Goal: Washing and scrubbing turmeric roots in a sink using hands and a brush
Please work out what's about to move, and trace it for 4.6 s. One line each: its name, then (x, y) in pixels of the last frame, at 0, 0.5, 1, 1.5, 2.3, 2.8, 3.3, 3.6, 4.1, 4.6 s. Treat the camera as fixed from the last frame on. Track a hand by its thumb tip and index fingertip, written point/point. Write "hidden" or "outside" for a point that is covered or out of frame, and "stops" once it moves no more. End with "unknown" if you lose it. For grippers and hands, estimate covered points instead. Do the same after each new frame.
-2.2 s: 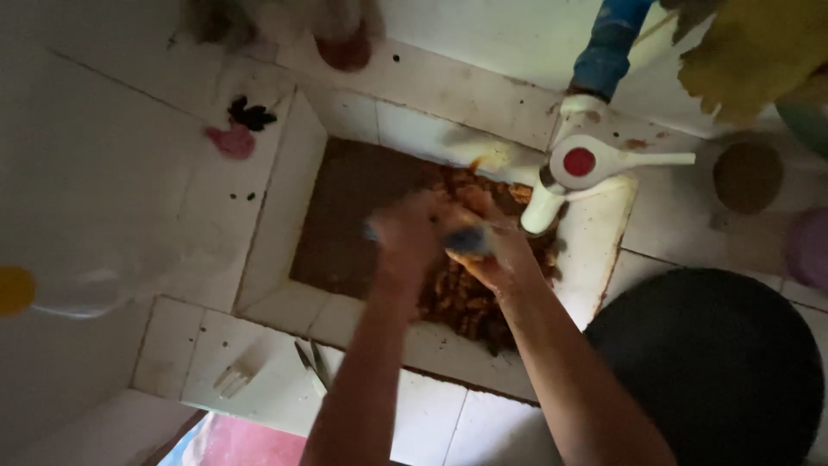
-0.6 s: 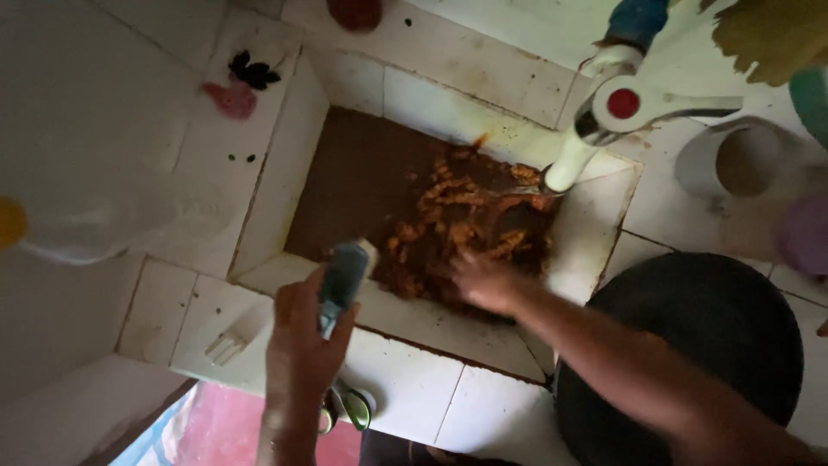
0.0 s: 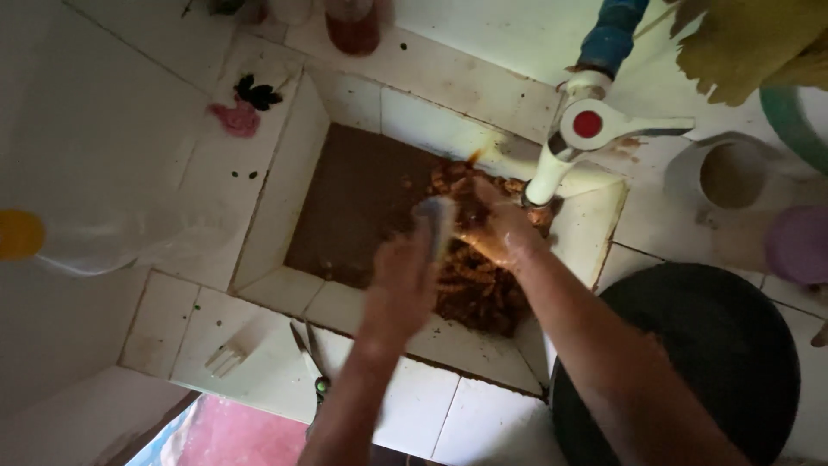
blue scrub brush: (430, 236) (457, 215) (445, 206) (439, 213) (460, 237) (465, 233) (438, 274) (445, 220) (458, 193) (442, 202)
small dark turmeric pieces: (474, 217) (482, 225) (469, 228) (465, 222) hidden hidden (471, 228) (471, 236) (491, 216) (675, 334)
left hand: (429, 265)/(417, 224) (451, 259)/(463, 212) (442, 255)/(443, 213) (454, 250)/(454, 212) (468, 270)/(473, 235) (466, 264)/(455, 220) (439, 303)/(448, 273) (445, 257)/(459, 227) (467, 216)/(460, 184) (561, 186)/(529, 183)
right hand: (480, 184)/(461, 182) (481, 186)/(466, 193) (468, 190)/(454, 193) (470, 172)/(447, 182) (463, 193)/(467, 196) (487, 201)/(473, 201) (479, 209)/(467, 198) (464, 194)/(458, 189) (483, 221)/(477, 208) (647, 346)/(659, 330)

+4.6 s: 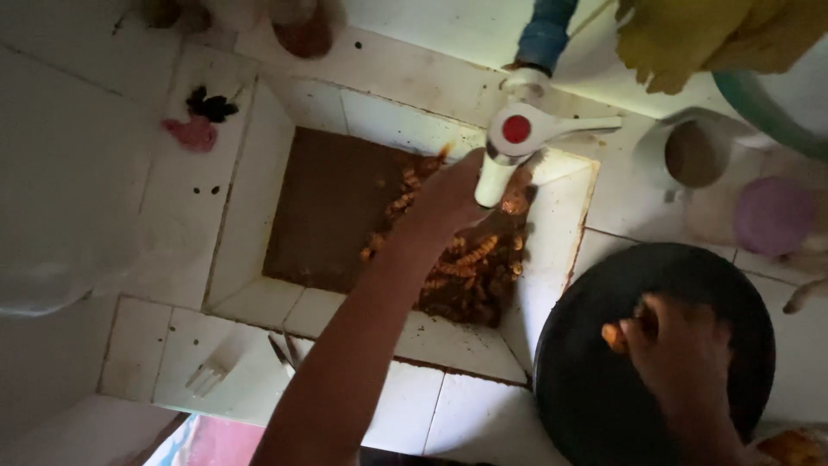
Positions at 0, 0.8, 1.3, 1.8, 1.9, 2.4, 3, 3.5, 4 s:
blue scrub brush: (413, 201) (377, 226) (422, 241) (431, 206) (437, 223) (419, 214) (457, 245) (438, 247) (428, 226)
handful of brownish turmeric roots: hidden (502, 256) (461, 223) (452, 198) (451, 204) (447, 232) (469, 194) (460, 207) (450, 214)
left hand: (524, 178)/(496, 175) (393, 237)/(362, 212) (426, 267)/(405, 223) (432, 248)/(424, 204) (434, 257)/(429, 217) (423, 226)/(406, 199) (452, 273)/(438, 228) (435, 267)/(420, 228) (438, 254)/(417, 219)
right hand: (625, 328)/(637, 310) (476, 266)/(477, 271) (457, 191)/(440, 203) (440, 164)/(437, 158) (453, 171)/(447, 164) (464, 202)/(444, 207) (458, 177)/(454, 190) (450, 191)/(436, 195) (458, 179)/(428, 184)

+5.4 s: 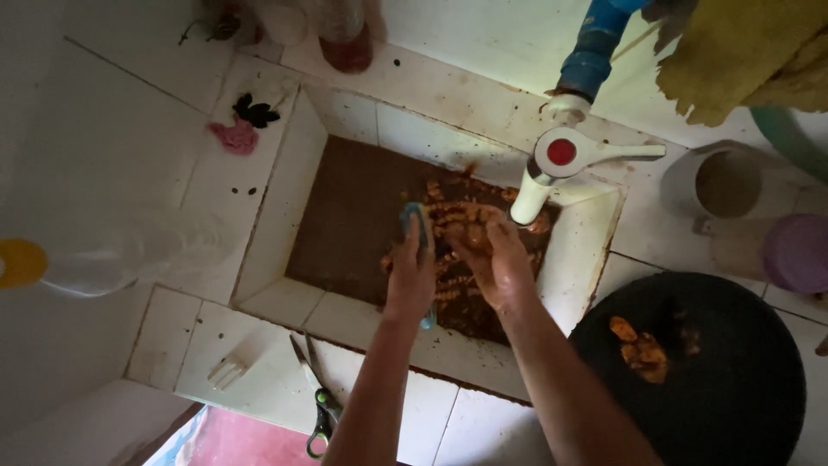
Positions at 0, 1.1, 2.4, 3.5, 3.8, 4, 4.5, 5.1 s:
blue scrub brush: (417, 238) (445, 191) (469, 209) (455, 215) (451, 225) (462, 221) (426, 219) (445, 220)
left hand: (429, 255)/(419, 219) (471, 224)/(457, 201) (454, 252)/(463, 204) (450, 230)/(451, 187) (443, 237)/(443, 197) (455, 232)/(459, 191) (431, 231)/(435, 191) (442, 234)/(441, 194)
right hand: (487, 210)/(475, 208) (468, 213)/(460, 228) (486, 215)/(493, 205) (470, 229)/(471, 221) (494, 211)/(487, 208) (500, 228)/(487, 218) (485, 212)/(477, 205) (459, 224)/(455, 212)

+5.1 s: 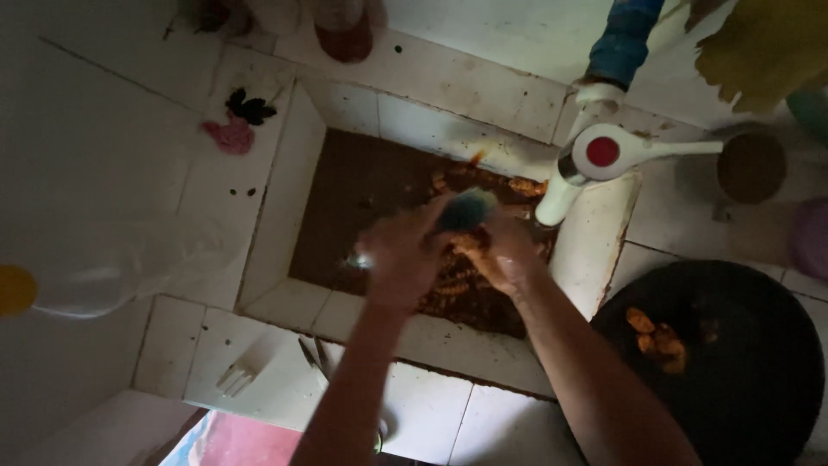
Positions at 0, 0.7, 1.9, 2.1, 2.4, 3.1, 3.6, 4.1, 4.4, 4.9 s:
blue scrub brush: (450, 219) (439, 225) (434, 212) (456, 216) (434, 233) (482, 219) (477, 226) (506, 213) (506, 213) (531, 210)
handful of brownish turmeric roots: (474, 238) (479, 223) (491, 206) (487, 228) (497, 216) (495, 240) (516, 235) (543, 228) (699, 337) (702, 363)
left hand: (447, 233)/(445, 191) (438, 238)/(438, 197) (436, 232)/(423, 192) (449, 233)/(438, 189) (443, 243)/(435, 207) (470, 235)/(467, 196) (469, 242)/(463, 198) (525, 224)/(498, 183) (533, 208)/(521, 206) (564, 215)/(517, 183)
right hand: (464, 221)/(459, 207) (486, 202)/(473, 169) (513, 188)/(495, 167) (502, 192)/(507, 183) (512, 211)/(510, 209) (511, 205)/(497, 198) (503, 211)/(488, 215) (558, 198)/(563, 195) (680, 334)/(691, 319) (525, 268)/(545, 251)

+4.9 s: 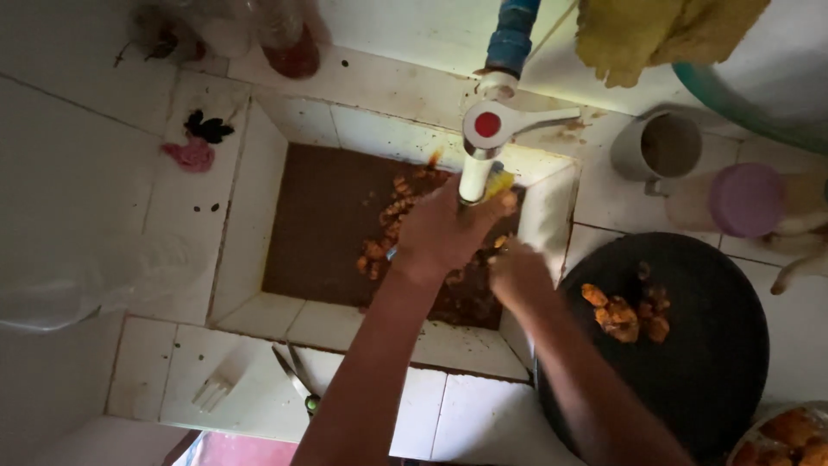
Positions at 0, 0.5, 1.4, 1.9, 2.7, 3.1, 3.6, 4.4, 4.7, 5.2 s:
blue scrub brush: (481, 194) (403, 227) (432, 234) (402, 215) (441, 242) (449, 241) (383, 292) (364, 294) (332, 294) (333, 299)
handful of slender turmeric roots: (502, 249) (462, 240) (449, 228) (442, 230) (450, 202) (450, 199) (427, 176) hidden hidden hidden
left hand: (506, 193)/(469, 172) (410, 247)/(390, 207) (437, 269)/(427, 220) (408, 226)/(395, 198) (438, 268)/(436, 232) (443, 272)/(439, 239) (390, 313)/(376, 278) (373, 301)/(354, 277) (339, 303)/(316, 282) (342, 306)/(320, 286)
right hand: (493, 256)/(512, 239) (464, 242)/(466, 223) (449, 198)/(442, 206) (448, 208)/(438, 205) (429, 191)/(429, 198) (440, 194)/(434, 190) (429, 164)/(423, 156) (420, 272)/(434, 234) (420, 260)/(421, 240) (418, 261)/(430, 259)

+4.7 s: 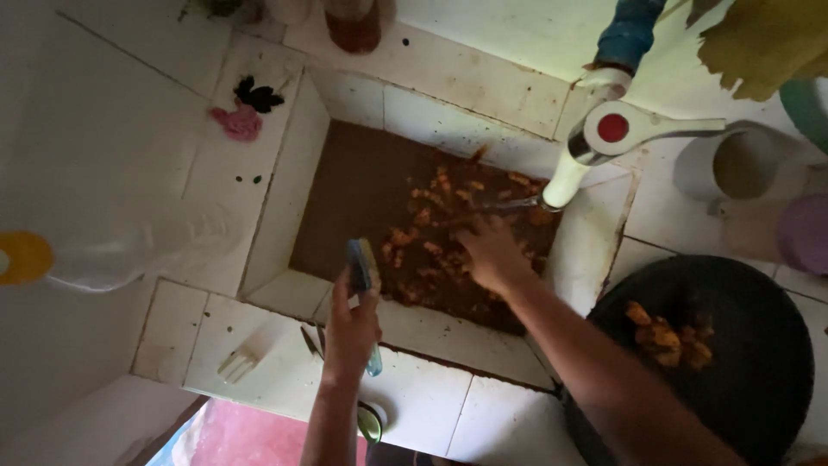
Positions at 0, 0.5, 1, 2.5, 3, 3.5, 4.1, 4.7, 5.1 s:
blue scrub brush: (364, 280) (364, 284) (377, 282) (385, 281) (387, 281) (388, 284) (390, 283) (466, 225) (460, 214)
handful of small turmeric roots: hidden (464, 248) (483, 238) (481, 224) (501, 207) (475, 224) (488, 214) (486, 227) (482, 214)
left hand: (371, 289)/(347, 264) (374, 293)/(351, 269) (387, 297)/(363, 267) (396, 297)/(372, 263) (399, 298)/(377, 262) (400, 297)/(378, 261) (402, 298)/(380, 262) (469, 252)/(457, 216) (454, 229)/(445, 202)
right hand: (454, 254)/(455, 233) (451, 255)/(463, 255) (484, 201)/(471, 223) (498, 208)/(500, 210) (511, 172)/(517, 184) (493, 188)/(472, 195) (483, 189)/(489, 206) (488, 201)/(474, 218) (488, 170)/(483, 178)

